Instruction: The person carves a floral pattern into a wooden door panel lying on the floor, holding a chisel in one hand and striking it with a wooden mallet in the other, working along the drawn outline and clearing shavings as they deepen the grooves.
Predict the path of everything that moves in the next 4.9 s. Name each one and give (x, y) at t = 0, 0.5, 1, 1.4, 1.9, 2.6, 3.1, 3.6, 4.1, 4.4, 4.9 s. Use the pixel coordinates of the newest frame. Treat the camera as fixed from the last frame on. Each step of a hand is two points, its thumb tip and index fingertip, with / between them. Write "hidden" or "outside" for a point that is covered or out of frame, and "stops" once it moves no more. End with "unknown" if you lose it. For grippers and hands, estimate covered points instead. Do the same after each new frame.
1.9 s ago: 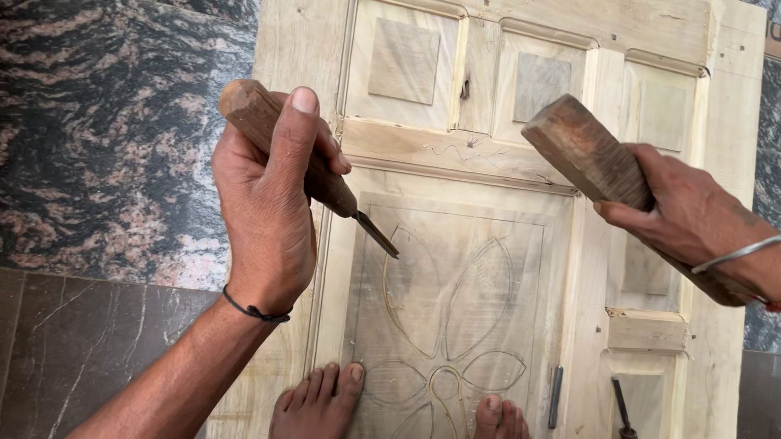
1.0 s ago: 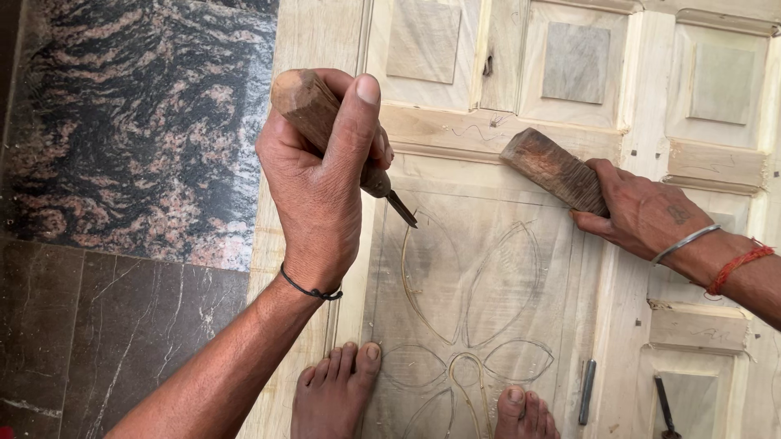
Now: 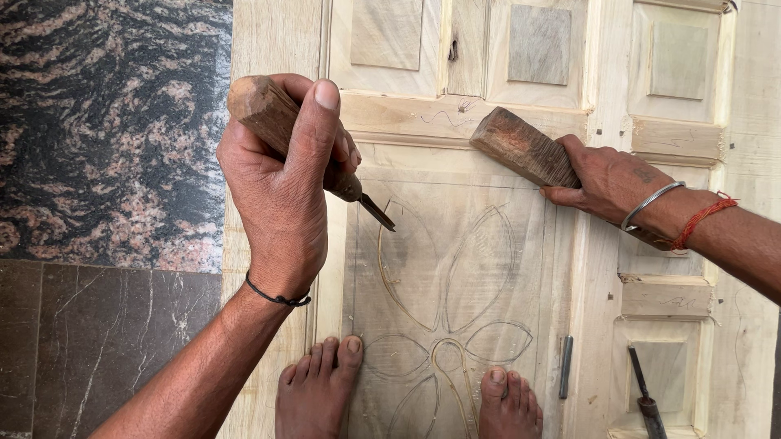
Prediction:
wooden-handled chisel: (334, 173) (332, 170) (328, 161) (335, 170) (312, 152) (298, 156) (302, 157) (306, 157) (313, 163) (312, 162) (303, 152)
left hand: (325, 96)/(333, 120) (326, 101)/(325, 100) (310, 98)/(319, 105) (335, 104)/(326, 109) (355, 118)/(348, 113) (348, 116)/(339, 122) (345, 115)/(342, 133) (352, 118)/(345, 133) (359, 123)/(352, 137) (357, 124)/(349, 138) (340, 111)/(332, 143)
right hand: (548, 192)/(569, 160) (547, 192)/(569, 163) (545, 193)/(568, 164) (544, 193)/(568, 166) (543, 195)/(567, 166) (544, 200)/(571, 167) (546, 204)/(570, 173) (486, 332)/(510, 303) (485, 385)/(503, 367) (487, 388)/(501, 374) (487, 387)/(499, 373)

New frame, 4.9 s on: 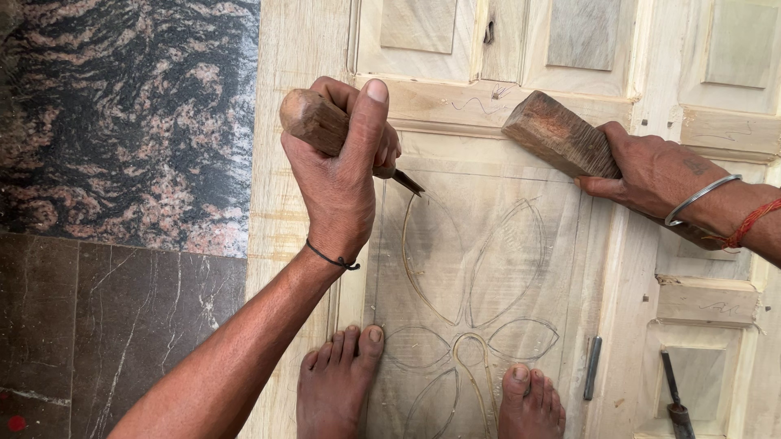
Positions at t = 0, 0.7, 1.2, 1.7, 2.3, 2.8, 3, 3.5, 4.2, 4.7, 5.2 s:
wooden-handled chisel: (334, 133) (334, 132) (338, 133) (384, 127) (392, 106) (422, 106) (408, 95) (358, 90) (319, 82) (347, 126) (352, 131)
wooden block mallet: (592, 155) (591, 155) (590, 155) (598, 165) (526, 1) (521, 18) outside outside outside outside hidden
left hand: (374, 90)/(365, 124) (376, 95)/(366, 129) (384, 94)/(373, 128) (445, 107)/(419, 136) (452, 84)/(429, 120) (470, 89)/(432, 125) (459, 76)/(425, 117) (402, 52)/(393, 96) (357, 48)/(357, 80) (329, 48)/(330, 83) (332, 51)/(332, 82)
right hand: (508, 378)/(522, 365) (509, 378)/(521, 366) (508, 381)/(522, 366) (512, 366)/(524, 354) (513, 359)/(520, 359) (517, 355)/(522, 356) (520, 354)/(525, 356) (519, 350)/(525, 350) (522, 341)/(530, 348) (525, 347)/(528, 352) (526, 359)/(530, 361)

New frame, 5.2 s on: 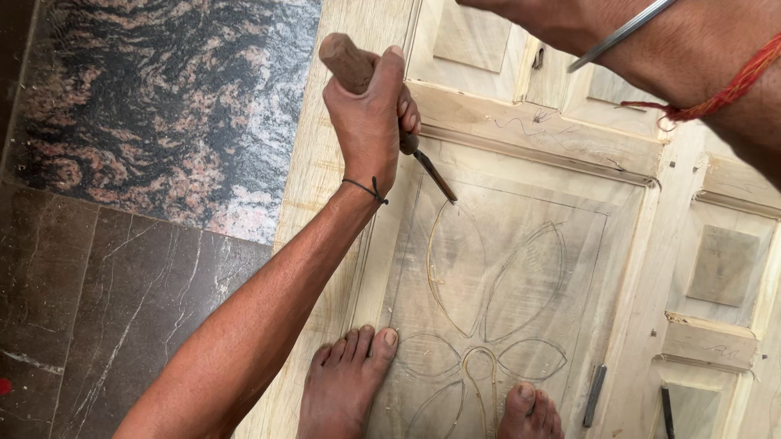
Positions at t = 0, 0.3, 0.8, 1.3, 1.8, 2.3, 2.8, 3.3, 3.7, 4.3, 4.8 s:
wooden-handled chisel: (402, 134) (403, 135) (408, 141) (386, 96) (386, 95) (414, 143) (411, 139) (419, 137) (426, 137) (402, 85) (423, 143)
left hand: (397, 54)/(390, 84) (398, 53)/(392, 78) (405, 54)/(399, 93) (425, 63)/(417, 96) (430, 66)/(419, 98) (414, 57)/(404, 89) (408, 50)/(399, 79) (421, 51)/(413, 82) (431, 51)/(424, 85) (440, 56)/(425, 87) (427, 57)/(418, 82)
right hand: (522, 381)/(526, 383) (518, 392)/(530, 384) (520, 397)/(533, 389) (516, 400)/(528, 389) (514, 398)/(530, 385) (515, 393)/(531, 382) (513, 399)/(527, 388) (516, 399)/(529, 391) (516, 397)/(529, 389) stops

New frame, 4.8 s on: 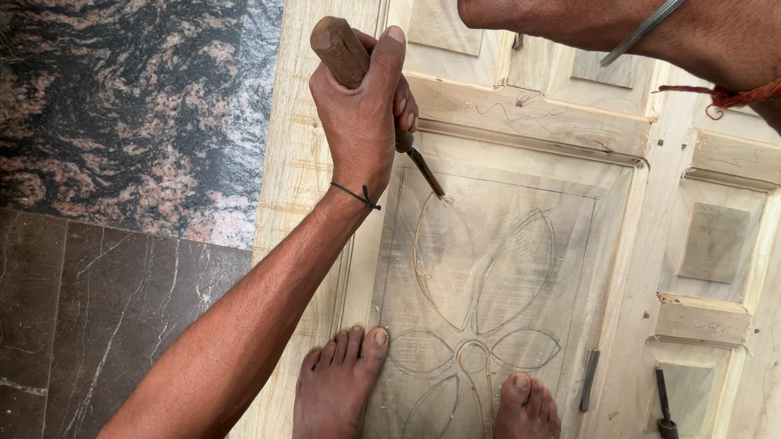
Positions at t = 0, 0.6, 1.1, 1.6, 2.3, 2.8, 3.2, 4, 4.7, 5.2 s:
wooden-handled chisel: (400, 134) (376, 76) (386, 67) (422, 132) (428, 135) (431, 135) (433, 137) (433, 137) (431, 135) (438, 135)
wooden block mallet: hidden hidden hidden outside (364, 1) (353, 3) hidden hidden outside hidden
left hand: (397, 41)/(391, 69) (419, 47)/(410, 78) (433, 45)/(421, 76) (431, 38)/(419, 68) (440, 35)/(428, 70) (442, 39)/(430, 68) (444, 38)/(433, 73) (445, 40)/(435, 70) (444, 42)/(429, 77) (455, 43)/(439, 77)

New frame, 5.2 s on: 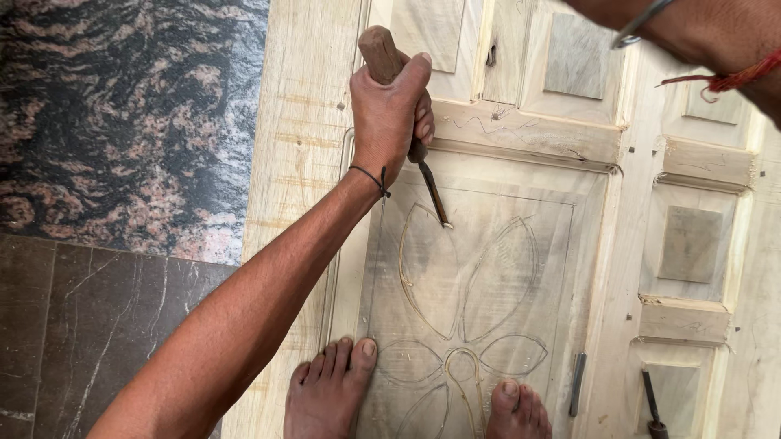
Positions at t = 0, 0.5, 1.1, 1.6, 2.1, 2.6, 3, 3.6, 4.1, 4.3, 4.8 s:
wooden-handled chisel: (416, 148) (422, 148) (427, 150) (430, 151) (431, 153) (440, 155) stops
wooden block mallet: hidden hidden hidden (499, 18) (695, 84) (650, 69) (616, 58) (536, 31) hidden hidden hidden
left hand: (427, 61)/(415, 92) (436, 62)/(424, 89) (445, 64)/(432, 93) (449, 67)/(435, 96) (450, 70)/(435, 99) (465, 70)/(447, 101) (465, 71)/(451, 101) (469, 73)/(450, 100) (466, 70)/(449, 99) (465, 73)/(449, 100) (470, 77)/(455, 103)
right hand: (503, 385)/(512, 384) (503, 386)/(512, 385) (502, 389)/(511, 385) (503, 386)/(513, 383) (504, 384)/(514, 380) (589, 45)/(606, 36) (584, 78)/(614, 56) (584, 76)/(626, 54) (576, 91)/(626, 64) (586, 80)/(636, 54) (591, 91)/(634, 60)

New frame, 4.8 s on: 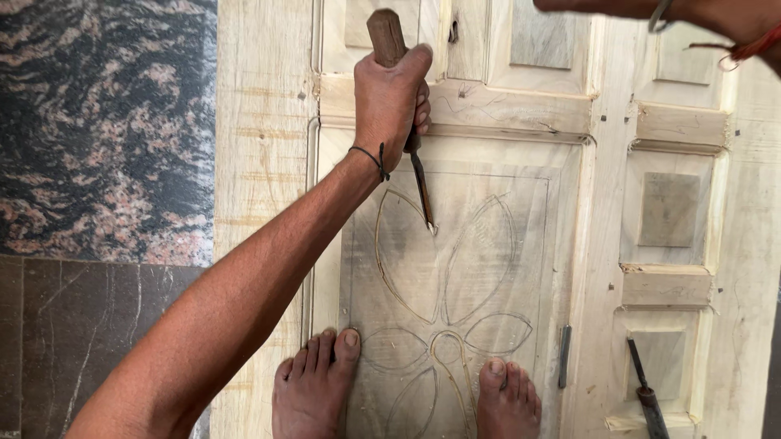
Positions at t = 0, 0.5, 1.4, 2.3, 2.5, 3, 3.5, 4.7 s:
wooden-handled chisel: (411, 139) (416, 144) (419, 148) (431, 153) (435, 154) (441, 157) (447, 164) (430, 88)
wooden block mallet: hidden hidden (678, 68) (584, 8) outside outside outside outside
left hand: (429, 54)/(417, 82) (431, 57)/(419, 85) (434, 61)/(423, 87) (456, 70)/(441, 94) (463, 73)/(447, 97) (472, 77)/(454, 97) (482, 79)/(461, 106) (465, 61)/(449, 86)
right hand: (553, 59)/(593, 23) (562, 54)/(598, 12) (576, 51)/outside (588, 48)/outside (590, 46)/outside (592, 7)/outside outside (563, 51)/outside

